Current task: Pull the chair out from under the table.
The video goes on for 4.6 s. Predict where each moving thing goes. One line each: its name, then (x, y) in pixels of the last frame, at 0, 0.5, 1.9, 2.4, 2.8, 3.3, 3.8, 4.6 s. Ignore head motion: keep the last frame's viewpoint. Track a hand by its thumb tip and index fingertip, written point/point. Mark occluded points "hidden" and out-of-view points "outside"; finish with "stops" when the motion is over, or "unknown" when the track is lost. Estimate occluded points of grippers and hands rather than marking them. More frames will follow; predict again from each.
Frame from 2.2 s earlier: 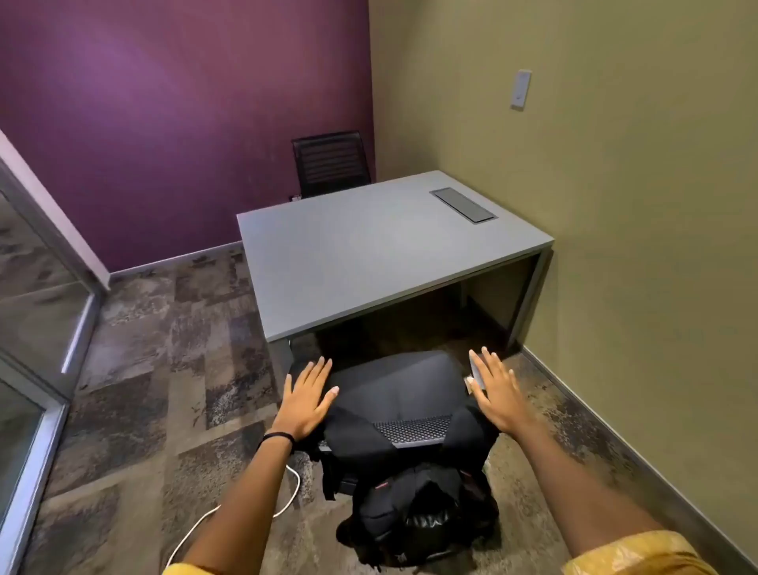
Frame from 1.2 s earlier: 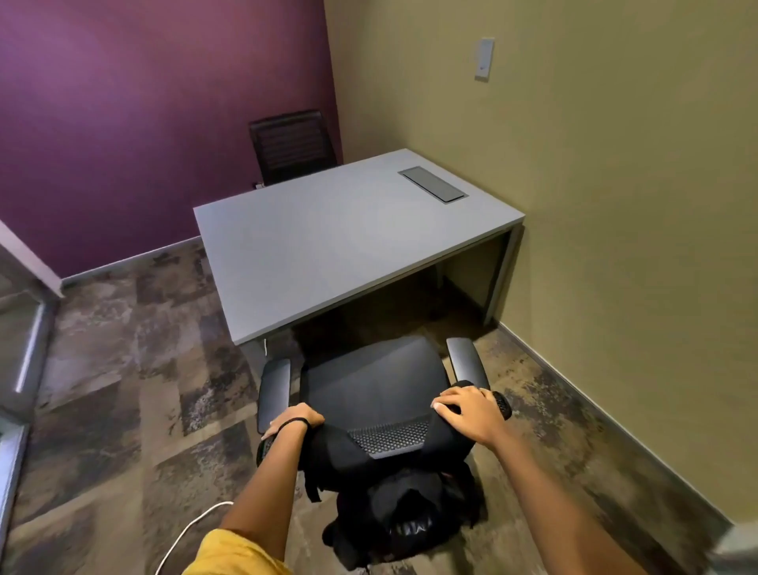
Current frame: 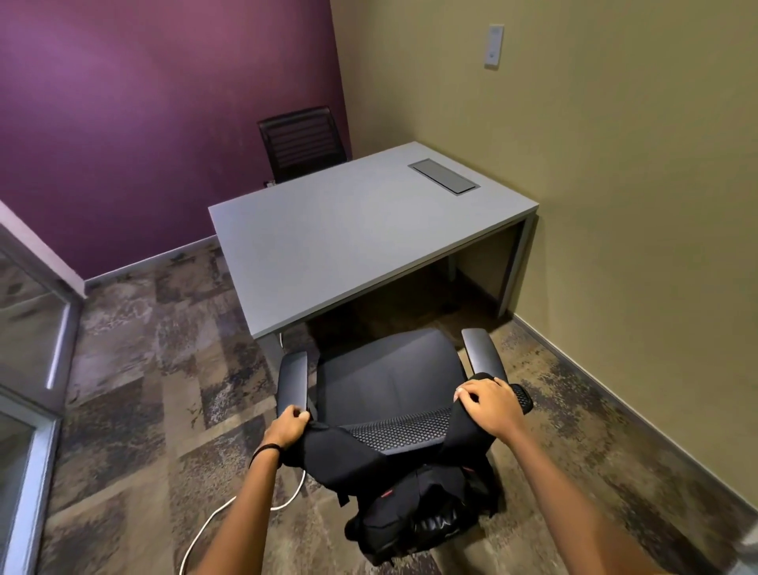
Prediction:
black backpack: (423, 505) (423, 505) (423, 505) (423, 505) (423, 505) (439, 498) (436, 495) (462, 552)
black mesh office chair with armrests: (393, 405) (391, 407) (393, 399) (394, 398) (394, 397) (392, 398) (390, 393) (375, 390)
left hand: (305, 414)/(304, 418) (297, 418)/(296, 414) (297, 431)/(284, 430) (304, 445)/(273, 432) (381, 523)/(382, 484) (438, 560)/(411, 485) (414, 489)/(414, 469) (482, 484)/(484, 480)
right hand: (462, 390)/(455, 402) (462, 389)/(456, 403) (463, 386)/(458, 396) (464, 386)/(458, 396) (464, 387)/(459, 395) (460, 389)/(459, 395) (448, 395)/(456, 397) (509, 366)/(508, 374)

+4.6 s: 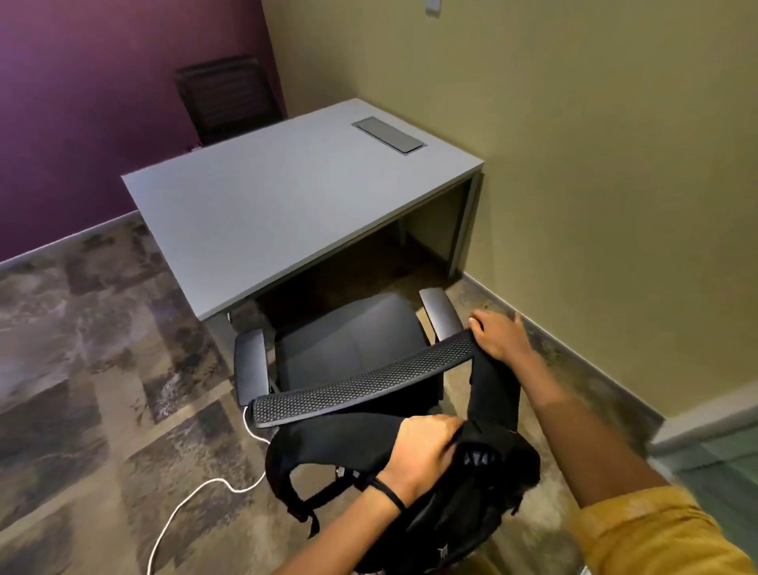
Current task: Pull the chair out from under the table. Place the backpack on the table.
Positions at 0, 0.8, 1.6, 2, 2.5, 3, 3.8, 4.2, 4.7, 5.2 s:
black backpack: (444, 496) (528, 414) (617, 335) (660, 264) (612, 220) (558, 157) (509, 109) (493, 72) (469, 53) (445, 70)
left hand: (462, 431)/(462, 427) (551, 364)/(560, 362) (628, 289)/(630, 285) (648, 239)/(632, 192) (576, 178)/(576, 171) (535, 112)/(533, 107) (471, 68)/(473, 57) (450, 37)/(453, 22) (431, 2)/outside (409, 28)/(411, 24)
right hand: (475, 318)/(474, 326) (561, 409)/(566, 354) (649, 309)/(637, 288) (698, 208)/(682, 208) (650, 165)/(643, 173) (598, 110)/(595, 121) (524, 63)/(521, 72) (498, 29)/(495, 34) (475, 6)/(473, 12) (447, 38)/(446, 34)

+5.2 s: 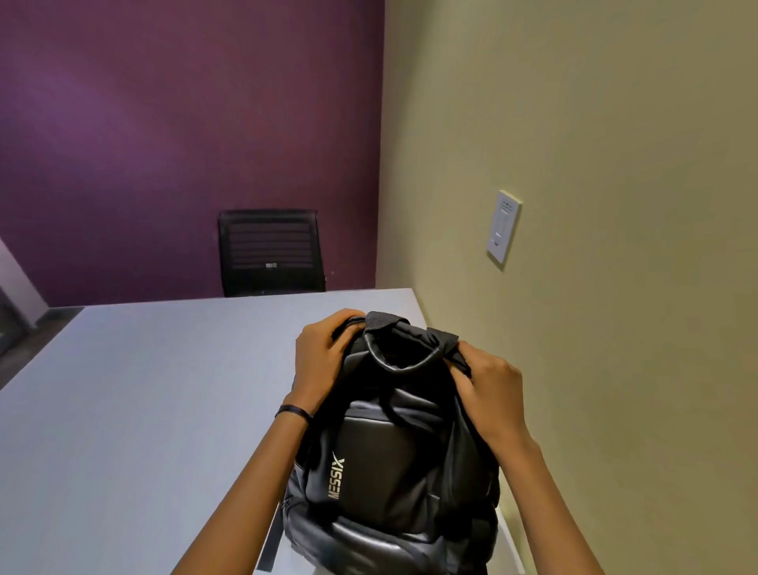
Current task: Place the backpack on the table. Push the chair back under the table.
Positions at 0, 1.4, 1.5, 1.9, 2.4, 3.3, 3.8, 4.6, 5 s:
black backpack: (393, 451) (398, 474) (406, 470) (439, 454) (454, 437) (448, 435) (419, 450) stops
right hand: (445, 364)/(448, 354) (441, 390)/(440, 378) (453, 387)/(452, 375) (503, 380)/(502, 374) (526, 382)/(534, 350) (518, 379)/(520, 343) (486, 486)/(498, 452) outside outside

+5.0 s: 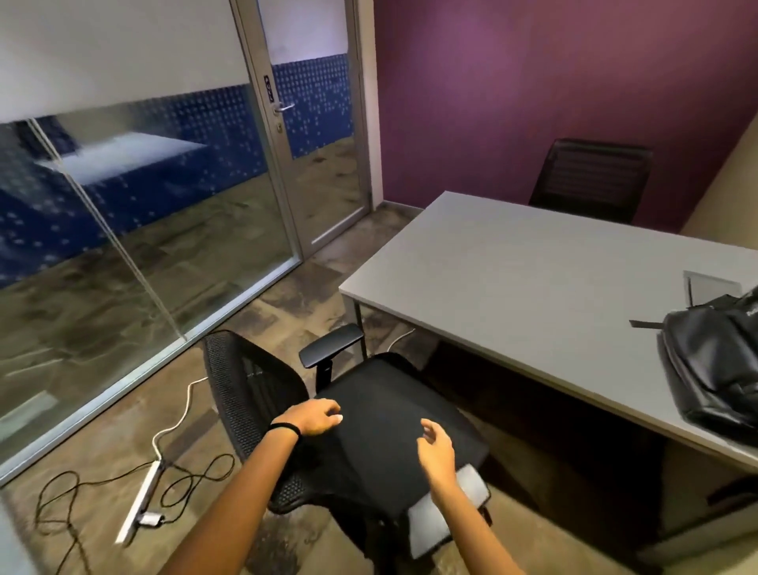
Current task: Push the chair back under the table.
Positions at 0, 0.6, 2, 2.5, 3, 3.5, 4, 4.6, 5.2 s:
black mesh office chair with armrests: (349, 445) (344, 448) (354, 445) (343, 428) (338, 431) (333, 436) (339, 432) (342, 433) (358, 435)
left hand: (341, 415)/(339, 408) (262, 390)/(267, 394) (262, 374)/(269, 379) (237, 348)/(244, 359) (238, 348)/(234, 359) (237, 343)/(236, 353) (249, 336)/(245, 348) (256, 334)/(254, 344) (273, 335)/(271, 346)
right hand: (422, 444)/(420, 424) (244, 437)/(267, 414) (289, 405)/(290, 407) (286, 430)/(272, 446) (276, 435)/(248, 453) (268, 445)/(241, 461) (280, 441)/(258, 452) (287, 451)/(268, 456) (309, 446)/(296, 456)

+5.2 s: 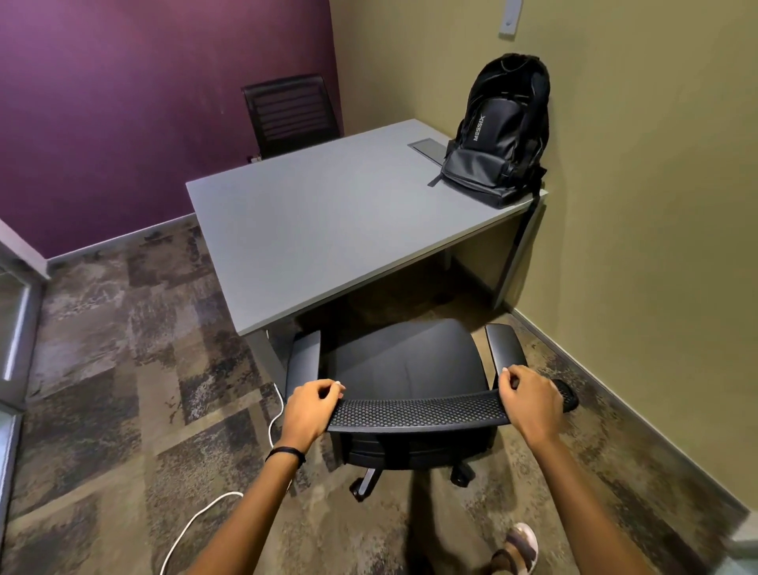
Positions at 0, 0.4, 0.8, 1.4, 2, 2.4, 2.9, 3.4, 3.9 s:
black mesh office chair with armrests: (410, 395) (432, 369) (468, 340) (507, 314) (511, 305) (490, 291) (462, 264) (443, 249) (442, 238)
left hand: (337, 383)/(346, 394) (381, 362)/(379, 380) (419, 340)/(416, 355) (472, 319)/(461, 328) (449, 320)/(439, 327) (423, 305)/(418, 310) (410, 271)/(405, 275) (410, 243)/(407, 250) (408, 233)/(405, 242)
right hand: (508, 372)/(509, 389) (523, 343)/(526, 360) (531, 321)/(539, 332) (552, 283)/(564, 298) (538, 286)/(557, 294) (515, 277)/(530, 286) (487, 246)/(502, 245) (473, 212)/(475, 221) (469, 202)/(472, 212)

